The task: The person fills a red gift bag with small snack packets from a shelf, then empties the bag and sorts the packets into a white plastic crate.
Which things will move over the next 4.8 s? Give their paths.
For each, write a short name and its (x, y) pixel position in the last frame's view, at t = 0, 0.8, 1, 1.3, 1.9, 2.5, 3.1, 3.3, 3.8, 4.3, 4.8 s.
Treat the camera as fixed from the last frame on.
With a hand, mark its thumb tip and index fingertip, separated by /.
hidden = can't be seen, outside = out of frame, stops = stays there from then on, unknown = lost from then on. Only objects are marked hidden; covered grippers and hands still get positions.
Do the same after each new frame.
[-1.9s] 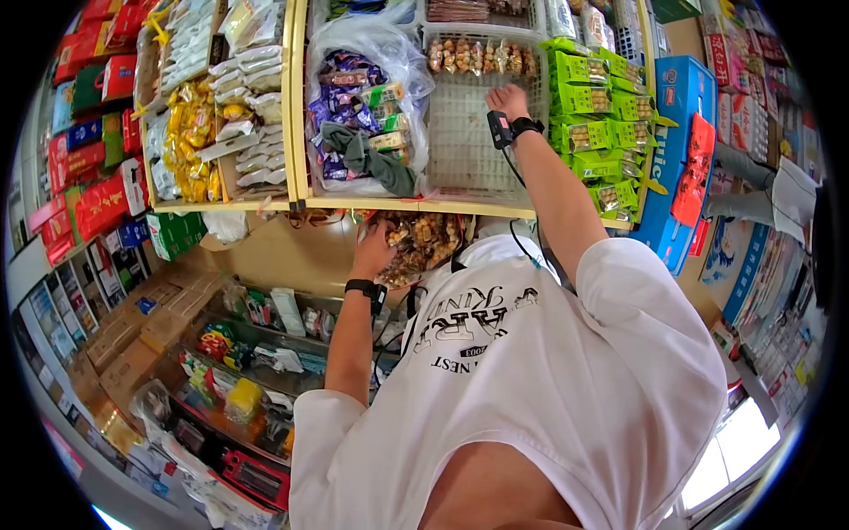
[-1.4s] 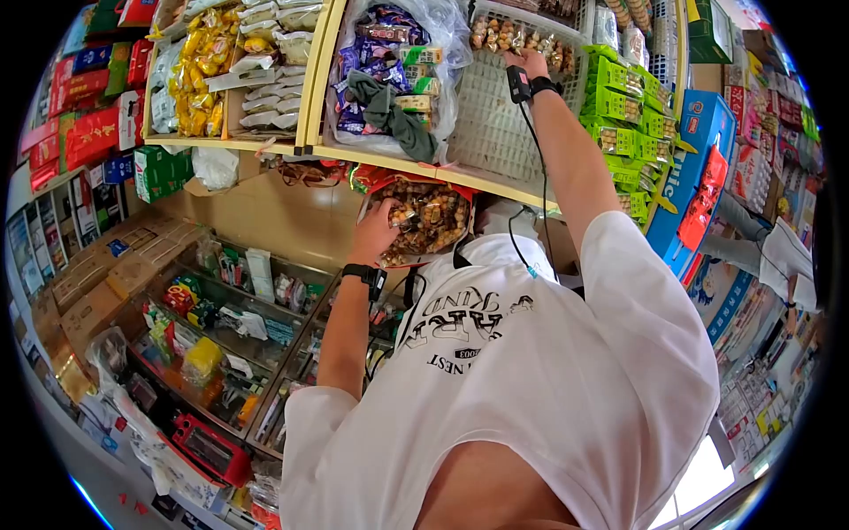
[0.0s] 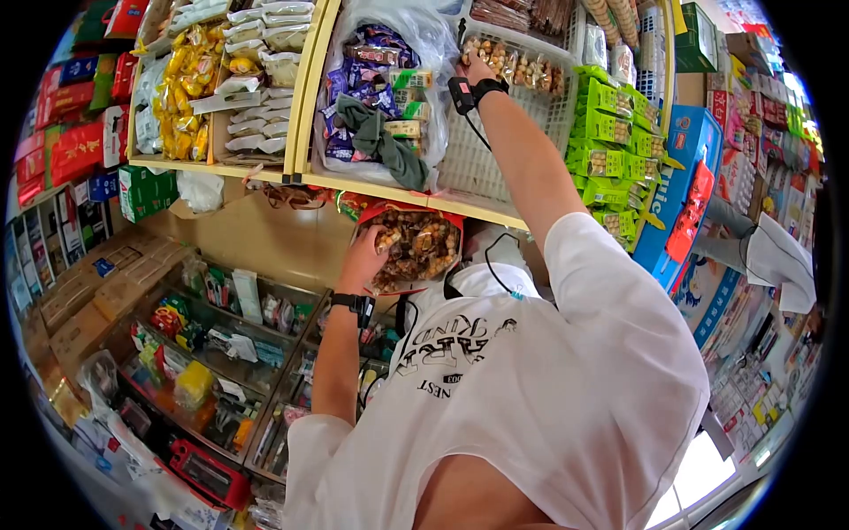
bunch of clear snack packets: (387, 238) (360, 210) (406, 222) (466, 222) (415, 261) (448, 245) (427, 251) (425, 243) (386, 242) (402, 237) (432, 236)
left hand: (388, 246)/(382, 222) (368, 234)/(352, 210) (400, 243)/(390, 212) (432, 238)/(420, 221) (410, 284)/(402, 255) (384, 241)/(378, 220) (407, 250)/(404, 216) (396, 251)/(393, 216) (365, 258)/(368, 214) (355, 243)/(346, 206) (368, 253)/(372, 230)
right hand: (457, 49)/(458, 50) (411, 174)/(395, 169) (400, 182)/(385, 174) (466, 195)/(461, 184) (413, 219)/(396, 216) (445, 216)/(427, 213) (433, 216)/(415, 216) (440, 214)/(419, 206) (401, 220)/(395, 196) (415, 218)/(398, 208) (447, 219)/(431, 212)

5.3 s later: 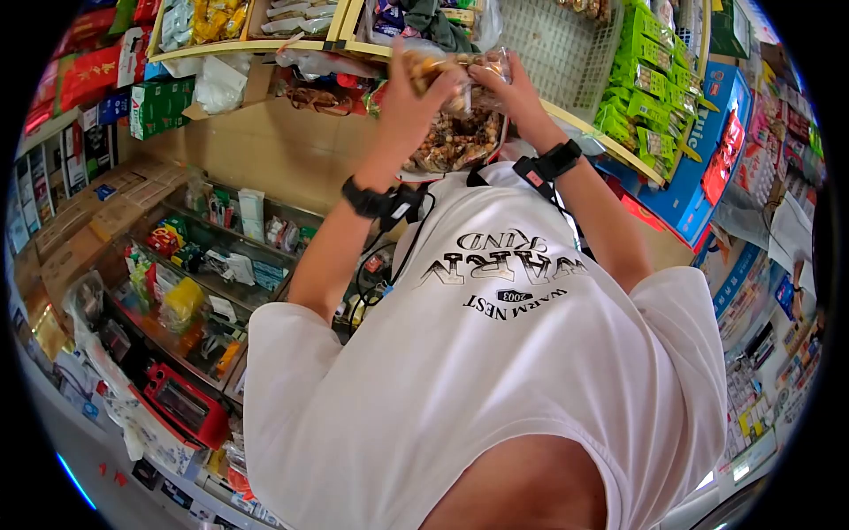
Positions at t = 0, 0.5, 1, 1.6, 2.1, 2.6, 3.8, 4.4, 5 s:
bunch of clear snack packets: (459, 77) (523, 40) (559, 29) (569, 26) (577, 30) stops
left hand: (453, 76)/(405, 42) (479, 2)/(504, 3) outside/(537, 10) (553, 9)/(548, 8) (566, 9)/(556, 10) (583, 27)/(561, 7) (564, 25)/(561, 14) (567, 22)/(571, 11) (585, 26)/(564, 8)
right hand: (479, 69)/(486, 52) (571, 45)/(567, 40) (593, 31)/(580, 34) (586, 21)/(590, 32) (588, 41)/(589, 57) (597, 39)/(582, 36) (590, 29)/(575, 32) (598, 31)/(577, 33) (592, 48)/(576, 40)

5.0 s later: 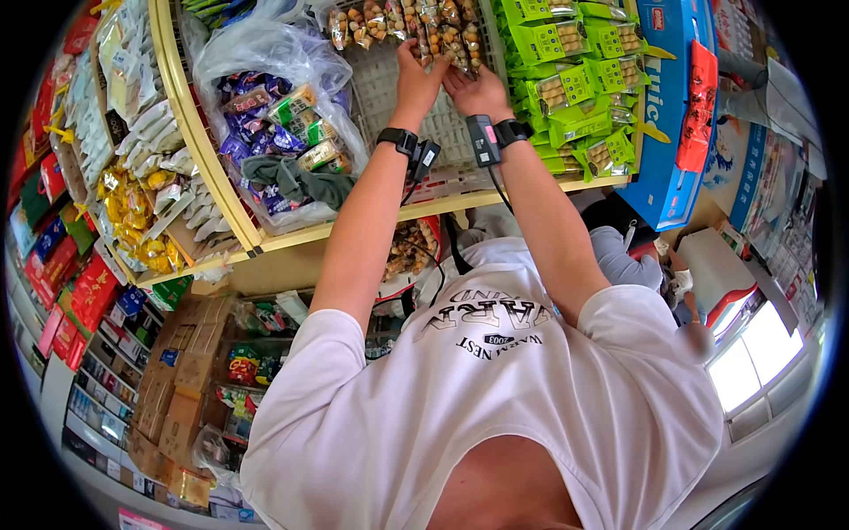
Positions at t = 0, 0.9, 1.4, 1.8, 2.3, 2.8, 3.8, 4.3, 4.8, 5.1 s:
left hand: (450, 53)/(416, 38) (451, 55)/(417, 36) (449, 55)/(416, 36) (449, 56)/(414, 35) (446, 57)/(417, 38) (437, 55)/(413, 35) (420, 54)/(405, 38) (423, 52)/(406, 36) (441, 58)/(407, 39) (446, 62)/(405, 41)
right hand: (479, 56)/(456, 55) (468, 93)/(456, 89) (471, 102)/(470, 98) (469, 82)/(458, 81) (473, 85)/(466, 81) (469, 63)/(463, 63) (468, 64)/(462, 66) (467, 59)/(465, 62) (470, 61)/(467, 53) (467, 57)/(471, 45)

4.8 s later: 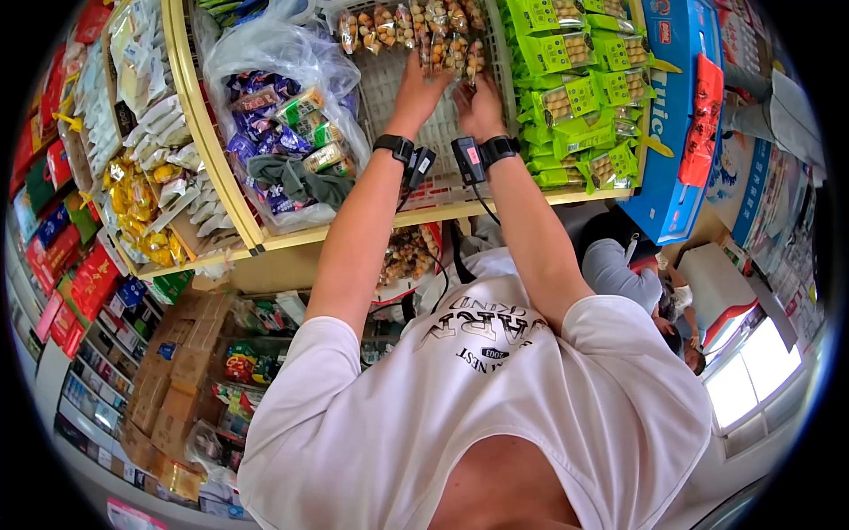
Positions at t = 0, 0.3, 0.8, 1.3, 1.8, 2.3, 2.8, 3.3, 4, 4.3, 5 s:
bunch of clear snack packets: (452, 56) (448, 54) (454, 53) (454, 51) (447, 56) (442, 89) stops
bunch of clear snack packets: hidden hidden hidden hidden hidden hidden hidden (352, 300) (399, 264) (363, 307) (370, 298)
left hand: (449, 66)/(416, 46) (453, 71)/(414, 47) (452, 70)/(425, 40) (447, 67)/(418, 42) (440, 66)/(414, 39) (309, 252)/(310, 239) (377, 290)/(374, 272) (364, 321)/(333, 307) (394, 286)/(381, 277) (364, 317)/(338, 318) (358, 312)/(341, 291)
right hand: (477, 70)/(474, 62) (474, 66)/(478, 54) (478, 63)/(461, 65) (479, 55)/(465, 58) (471, 91)/(459, 92) (377, 192)/(372, 195) (375, 250)/(374, 248) (343, 272)/(342, 279) (370, 249)/(371, 252) (348, 298)/(343, 280) (346, 296)/(348, 277)

